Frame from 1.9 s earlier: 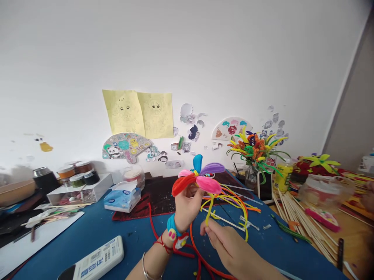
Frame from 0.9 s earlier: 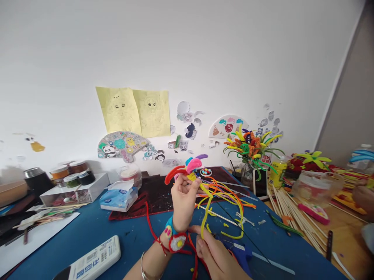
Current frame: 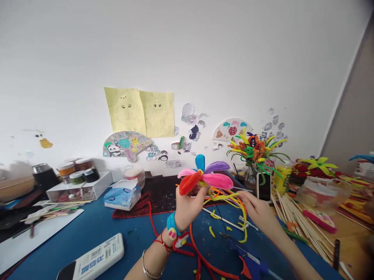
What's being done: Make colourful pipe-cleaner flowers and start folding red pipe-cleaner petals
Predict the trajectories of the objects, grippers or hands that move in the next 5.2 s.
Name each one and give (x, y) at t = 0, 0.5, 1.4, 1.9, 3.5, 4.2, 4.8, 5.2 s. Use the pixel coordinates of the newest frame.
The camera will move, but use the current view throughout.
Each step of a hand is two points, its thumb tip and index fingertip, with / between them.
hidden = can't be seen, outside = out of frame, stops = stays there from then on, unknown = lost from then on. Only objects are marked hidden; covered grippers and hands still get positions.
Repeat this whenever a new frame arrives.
multicoloured pipe-cleaner flower: (202, 177) (188, 171) (153, 156) (152, 157) (171, 171) (173, 164) (180, 169) (188, 165)
yellow pipe cleaner: (225, 197) (209, 187) (183, 178) (180, 178) hidden (198, 190) (207, 187) (199, 212)
left hand: (209, 185)/(206, 182) (197, 176)/(193, 175) (165, 161)/(158, 165) (163, 161)/(158, 163) (187, 171)/(181, 173) (181, 170)/(177, 166) (195, 173)/(191, 174) (194, 176)/(187, 175)
right hand: (242, 197)/(235, 196) (225, 188)/(218, 187) (206, 190)/(212, 202) (203, 197)/(203, 206) unknown

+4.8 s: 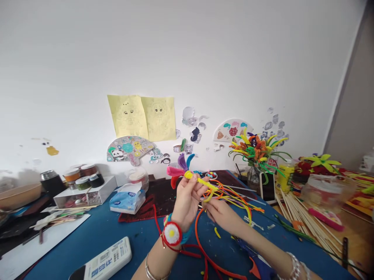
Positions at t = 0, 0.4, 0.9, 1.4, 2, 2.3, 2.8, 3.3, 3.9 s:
multicoloured pipe-cleaner flower: (184, 171) (191, 167) (175, 160) (176, 166) (180, 167) (183, 169) (186, 173) (180, 170) (182, 169)
yellow pipe cleaner: (211, 188) (204, 212) (204, 190) (207, 191) (216, 194) (208, 199) (205, 207) (210, 203) (212, 209)
left hand: (198, 174)/(194, 176) (198, 178)/(191, 176) (183, 169)/(178, 171) (189, 171)/(187, 173) (195, 175)/(194, 179) (195, 176)/(194, 179) (198, 176)/(198, 179) (190, 172)/(189, 183) (192, 172)/(192, 183)
right hand: (205, 203)/(206, 213) (215, 246)/(230, 271) (234, 191)/(235, 203) (209, 215)/(212, 227) (246, 191)/(244, 201) (221, 207)/(220, 214) (216, 235)/(214, 244) (221, 203)/(220, 206) (228, 215)/(230, 228)

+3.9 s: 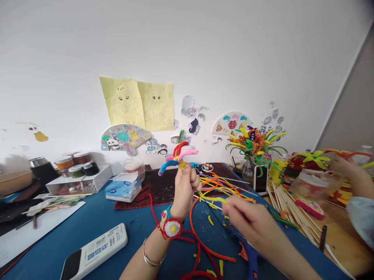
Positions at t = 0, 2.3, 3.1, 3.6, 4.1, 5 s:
multicoloured pipe-cleaner flower: (180, 159) (181, 166) (180, 163) (178, 164) (192, 169) (187, 169)
yellow pipe cleaner: (209, 199) (202, 216) (205, 217) (201, 212) (208, 213) (209, 218)
left hand: (190, 163)/(190, 174) (193, 169)/(189, 180) (191, 165)/(186, 176) (190, 165)/(185, 175) (203, 171)/(196, 181) (197, 171)/(196, 181)
right hand: (225, 206)/(226, 218) (189, 244)/(186, 262) unknown

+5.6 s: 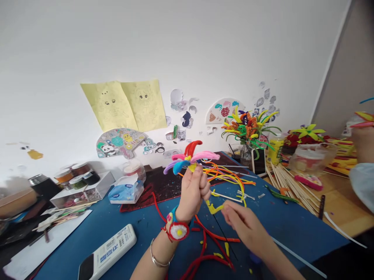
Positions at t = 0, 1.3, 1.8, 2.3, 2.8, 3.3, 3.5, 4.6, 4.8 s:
multicoloured pipe-cleaner flower: (191, 162) (178, 166) (197, 163) (185, 162) (182, 162) (186, 160) (181, 161) (168, 160) (173, 161)
yellow pipe cleaner: (212, 209) (207, 205) (208, 213) (206, 200) (205, 199) (206, 200) (205, 197) (191, 186) (195, 187)
left hand: (200, 166)/(200, 175) (193, 169)/(194, 180) (204, 165)/(203, 173) (195, 163)/(195, 171) (193, 162)/(192, 173) (196, 162)/(194, 172) (191, 161)/(190, 172) (176, 158)/(183, 172) (180, 162)/(188, 174)
right hand: (221, 205)/(230, 222) (208, 213)/(205, 229) (213, 218)/(224, 239) (212, 204)/(213, 208) (209, 209)/(207, 205) (207, 210)/(208, 216) (209, 208)/(207, 207) (207, 203)/(201, 210) (208, 201)/(200, 207)

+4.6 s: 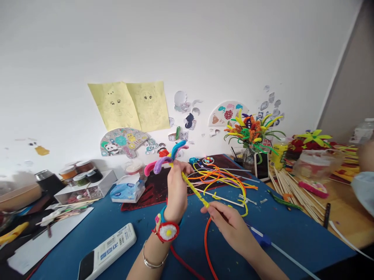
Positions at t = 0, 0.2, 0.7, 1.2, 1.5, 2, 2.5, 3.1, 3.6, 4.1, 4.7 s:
multicoloured pipe-cleaner flower: (170, 161) (176, 162) (197, 139) (195, 132) (199, 132) (193, 133) (195, 132) (196, 132) (194, 130) (199, 129) (187, 135)
yellow pipe cleaner: (193, 188) (196, 189) (208, 165) (204, 153) (207, 155) (202, 154) (203, 154) (202, 152) (198, 150) (202, 150) (193, 155)
left hand: (178, 160)/(185, 173) (182, 163)/(190, 175) (215, 176)/(220, 175) (215, 172)/(219, 179) (218, 175)/(224, 180) (214, 171)/(217, 179) (213, 168)/(217, 175) (210, 165)/(215, 170) (205, 163)/(212, 168) (205, 164)/(214, 167) (199, 164)/(201, 173)
right hand: (208, 206)/(202, 212) (209, 204)/(201, 209) (223, 197)/(215, 203) (214, 185)/(208, 184) (216, 185)/(210, 178) (212, 184)/(206, 177) (212, 185)/(206, 178) (211, 187)/(206, 179) (209, 187)/(203, 179) (209, 188)/(202, 183) (204, 193)/(197, 198)

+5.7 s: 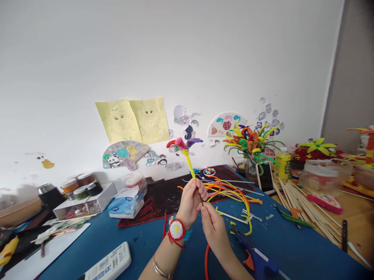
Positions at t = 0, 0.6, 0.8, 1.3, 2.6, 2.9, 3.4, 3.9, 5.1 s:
multicoloured pipe-cleaner flower: (185, 149) (178, 154) (174, 155) (183, 152) (190, 152) (193, 151) (190, 152) (186, 154) (178, 155)
yellow pipe cleaner: (191, 167) (185, 172) (180, 172) (190, 172) (195, 170) (195, 169) (196, 170) (192, 170) (183, 170)
left hand: (197, 179)/(199, 189) (188, 175)/(194, 180) (184, 173)/(187, 180) (193, 186)/(199, 190) (200, 182)/(203, 190) (195, 179)/(200, 186) (200, 184)/(204, 185) (196, 182)/(201, 179) (187, 177)/(188, 180)
right hand: (203, 207)/(196, 211) (200, 211)/(193, 215) (197, 213)/(189, 218) (202, 211)/(196, 213) (204, 208)/(198, 211) (202, 210)/(196, 212) (205, 207)/(199, 207) (204, 208)/(198, 210) (197, 211)/(192, 216)

